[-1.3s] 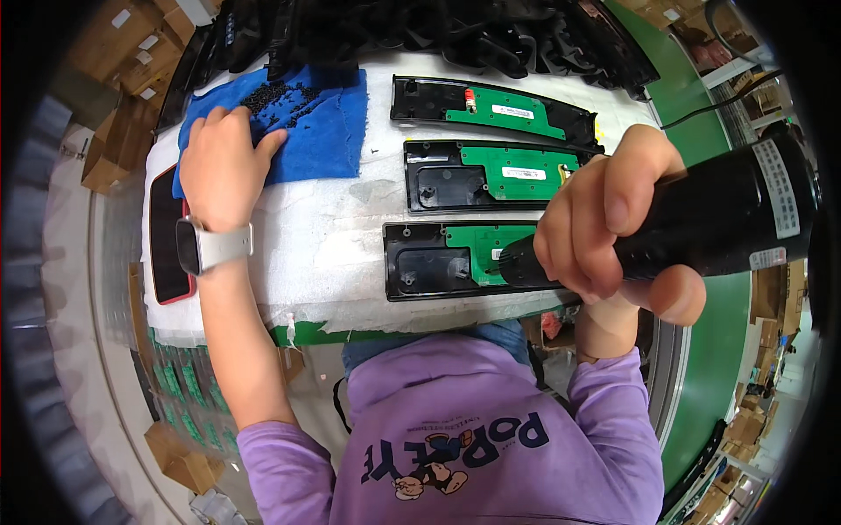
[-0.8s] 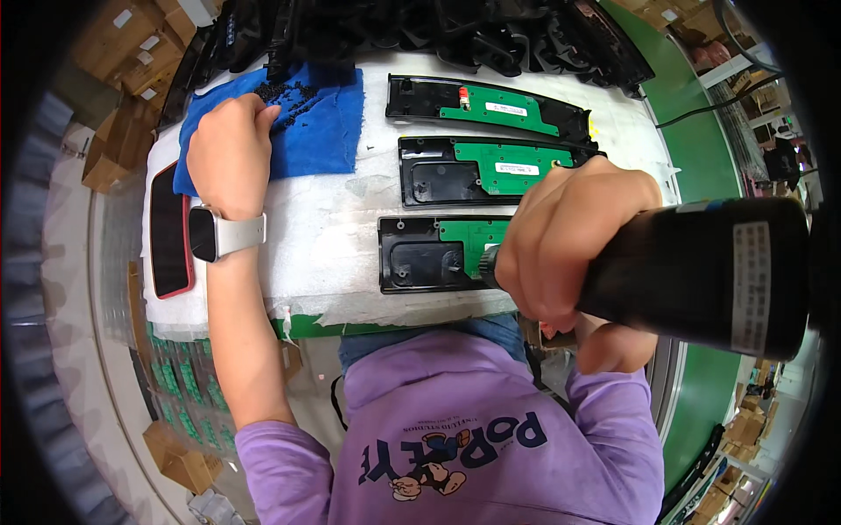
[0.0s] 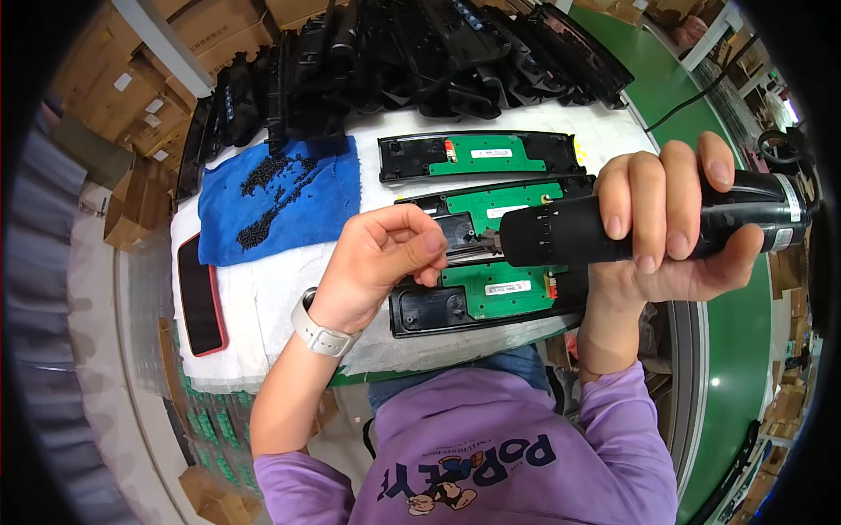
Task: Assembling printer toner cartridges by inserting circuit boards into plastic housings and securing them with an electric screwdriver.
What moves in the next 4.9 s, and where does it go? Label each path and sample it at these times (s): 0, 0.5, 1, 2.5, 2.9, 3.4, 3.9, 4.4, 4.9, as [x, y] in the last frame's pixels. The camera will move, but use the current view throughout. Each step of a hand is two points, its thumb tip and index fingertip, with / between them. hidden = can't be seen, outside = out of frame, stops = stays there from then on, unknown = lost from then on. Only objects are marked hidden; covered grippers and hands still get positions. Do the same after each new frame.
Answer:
black electric screwdriver: [650, 220] [646, 234] [650, 230] [651, 219] [659, 233] [680, 205] [692, 203] [688, 201] [693, 246]
left hand: [442, 239]/[441, 243] [450, 252]/[440, 251] [445, 244]/[449, 241] [449, 258]/[449, 256] [447, 246]/[446, 249] [432, 227]/[437, 239] [462, 257]/[467, 257] [463, 268]/[467, 254] [465, 275]/[476, 264]
right hand: [758, 255]/[725, 175] [746, 272]/[715, 185] [744, 264]/[712, 180] [739, 228]/[699, 157] [740, 234]/[704, 166] [724, 200]/[664, 146] [687, 194]/[655, 164] [638, 205]/[633, 193] [769, 270]/[722, 178]

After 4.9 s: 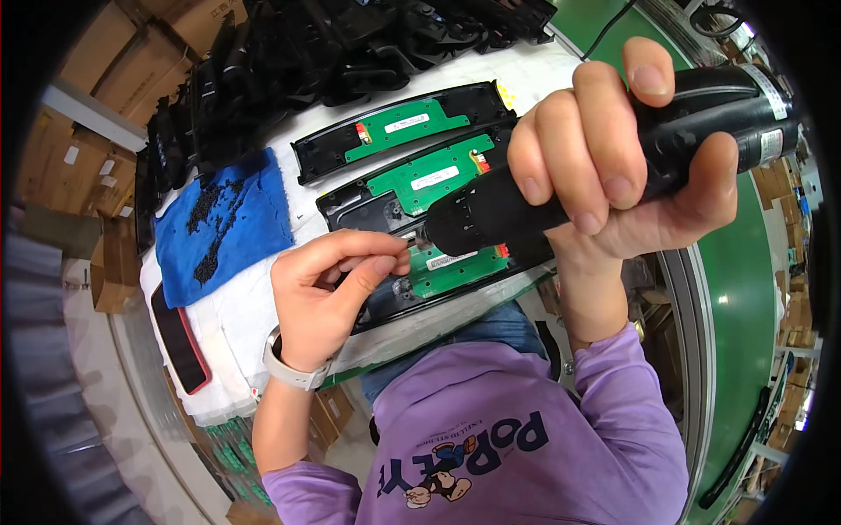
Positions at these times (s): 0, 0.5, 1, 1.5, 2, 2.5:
black electric screwdriver: [611, 164] [588, 176] [642, 175] [617, 198] [718, 178] [598, 93]
black plastic housing with green circuit board: [444, 269] [444, 269] [444, 269] [444, 269] [457, 250] [440, 165]
left hand: [389, 259]/[397, 245] [395, 264]/[396, 246] [440, 314]/[445, 260] [439, 311]/[445, 262] [441, 296]/[443, 257] [387, 110]/[357, 24]
right hand: [750, 176]/[625, 51] [710, 164]/[620, 81] [650, 229]/[580, 145] [578, 274]/[557, 190] [774, 216]/[688, 74] [605, 112]/[620, 82]

